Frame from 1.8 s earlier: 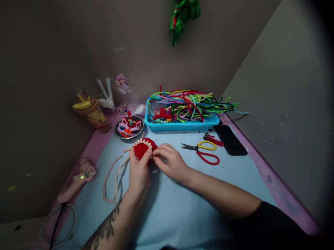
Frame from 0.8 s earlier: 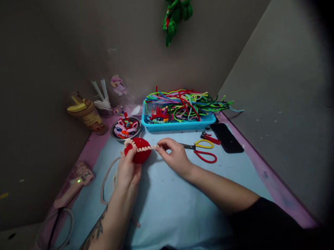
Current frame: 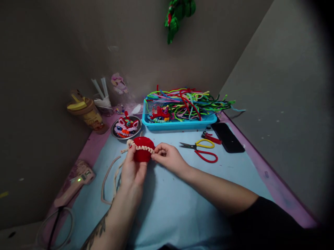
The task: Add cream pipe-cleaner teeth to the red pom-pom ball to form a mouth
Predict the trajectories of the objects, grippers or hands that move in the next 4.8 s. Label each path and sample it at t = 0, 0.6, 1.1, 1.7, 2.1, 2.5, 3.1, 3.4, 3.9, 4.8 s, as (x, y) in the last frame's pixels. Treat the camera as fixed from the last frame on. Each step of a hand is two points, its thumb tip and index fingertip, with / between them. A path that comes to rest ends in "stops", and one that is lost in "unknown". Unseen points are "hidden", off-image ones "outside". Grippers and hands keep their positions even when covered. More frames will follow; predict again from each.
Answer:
red pom-pom ball: (143, 150) (137, 143) (134, 127) (136, 132) stops
cream zigzag pipe-cleaner teeth: (140, 147) (137, 136) (133, 118) (136, 122) (135, 124) (134, 124) (136, 123) stops
left hand: (136, 143)/(137, 142) (142, 137)/(137, 136) (143, 127)/(134, 125) (137, 127)/(134, 126) (140, 127)/(134, 126) (144, 128)/(137, 126) (146, 129)/(139, 126) stops
right hand: (151, 156)/(154, 154) (155, 150)/(154, 146) (149, 135)/(143, 132) (148, 131)/(144, 134) (149, 133)/(146, 137) (146, 134)/(144, 138) (149, 133)/(146, 135) stops

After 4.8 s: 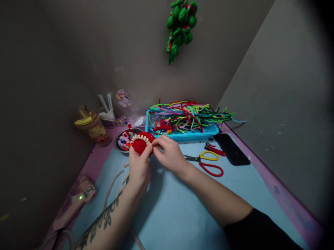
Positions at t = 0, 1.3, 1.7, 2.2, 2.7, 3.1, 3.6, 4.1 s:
red pom-pom ball: (142, 144) (149, 148) (148, 149) (149, 149) (152, 151) (142, 147) stops
cream zigzag pipe-cleaner teeth: (142, 138) (149, 141) (147, 141) (149, 140) (151, 142) (143, 141) (143, 139) (143, 138)
left hand: (153, 143)/(144, 139) (163, 150)/(151, 142) (162, 150)/(149, 143) (163, 151)/(150, 144) (164, 153)/(152, 146) (150, 143)/(144, 141) (153, 145)/(146, 142) (154, 145)/(148, 142)
right hand: (154, 146)/(152, 149) (158, 146)/(160, 145) (156, 144)/(158, 144) (156, 142)/(156, 141) (157, 140)/(156, 141) (151, 150)/(150, 148) (153, 148)/(150, 151) (153, 148)/(155, 147)

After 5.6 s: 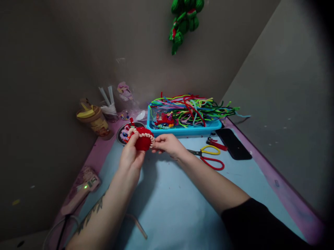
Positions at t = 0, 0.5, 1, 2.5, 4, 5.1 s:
left hand: (139, 132)/(135, 131) (140, 132)/(136, 132) (143, 134)/(137, 133) (132, 130)/(133, 128) (144, 132)/(139, 130) (153, 135)/(147, 134)
right hand: (148, 146)/(153, 145) (150, 149)/(151, 145) (150, 154)/(151, 150) (152, 144)/(152, 145) (154, 143)/(151, 136) (155, 140)/(152, 141)

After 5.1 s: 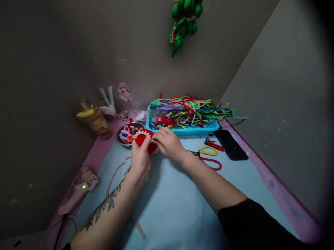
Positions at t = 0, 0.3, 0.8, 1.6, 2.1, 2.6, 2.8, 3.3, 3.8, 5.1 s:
red pom-pom ball: (146, 141) (148, 139) (145, 138) (142, 135) (145, 138) (146, 134) (146, 137) (146, 144) (145, 142) (144, 141)
right hand: (155, 140)/(151, 141) (155, 140)/(154, 143) (154, 143)/(154, 140) (154, 143)/(151, 138) (157, 140)/(151, 134) (156, 138)/(151, 134) (156, 139)/(151, 135) (156, 143)/(148, 140) (155, 142)/(150, 140) (161, 138)/(160, 139)

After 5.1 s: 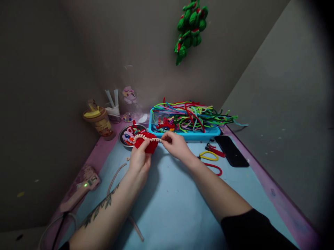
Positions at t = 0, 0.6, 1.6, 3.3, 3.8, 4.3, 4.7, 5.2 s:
right hand: (163, 141)/(162, 142) (159, 146)/(160, 144) (156, 149)/(158, 143) (154, 146)/(156, 142) (156, 146)/(157, 142) stops

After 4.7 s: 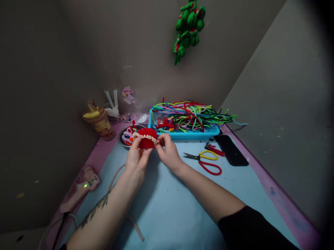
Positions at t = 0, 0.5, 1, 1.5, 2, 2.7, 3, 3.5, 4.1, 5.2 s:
red pom-pom ball: (147, 139) (147, 139) (147, 140) (147, 138) (147, 139) (147, 140) (149, 141) (148, 143) (151, 148) (157, 170)
cream zigzag pipe-cleaner teeth: (146, 136) (146, 136) (146, 138) (146, 136) (146, 136) (146, 137) (148, 138) (146, 139) (148, 140) (155, 164)
left hand: (142, 136)/(141, 133) (142, 136)/(141, 133) (142, 137)/(141, 134) (142, 137)/(141, 134) (142, 137)/(141, 134) (144, 137)/(143, 135) (148, 139)/(146, 136) (153, 140)/(149, 139) (151, 146)/(149, 144) (156, 173)/(153, 164)
right hand: (156, 143)/(158, 141) (156, 144)/(156, 146) (156, 145)/(156, 148) (155, 140)/(157, 144) (154, 141)/(156, 144) (157, 144)/(157, 144) (160, 140)/(160, 141) (159, 142)/(154, 142) (162, 145)/(152, 145) (165, 184)/(160, 162)

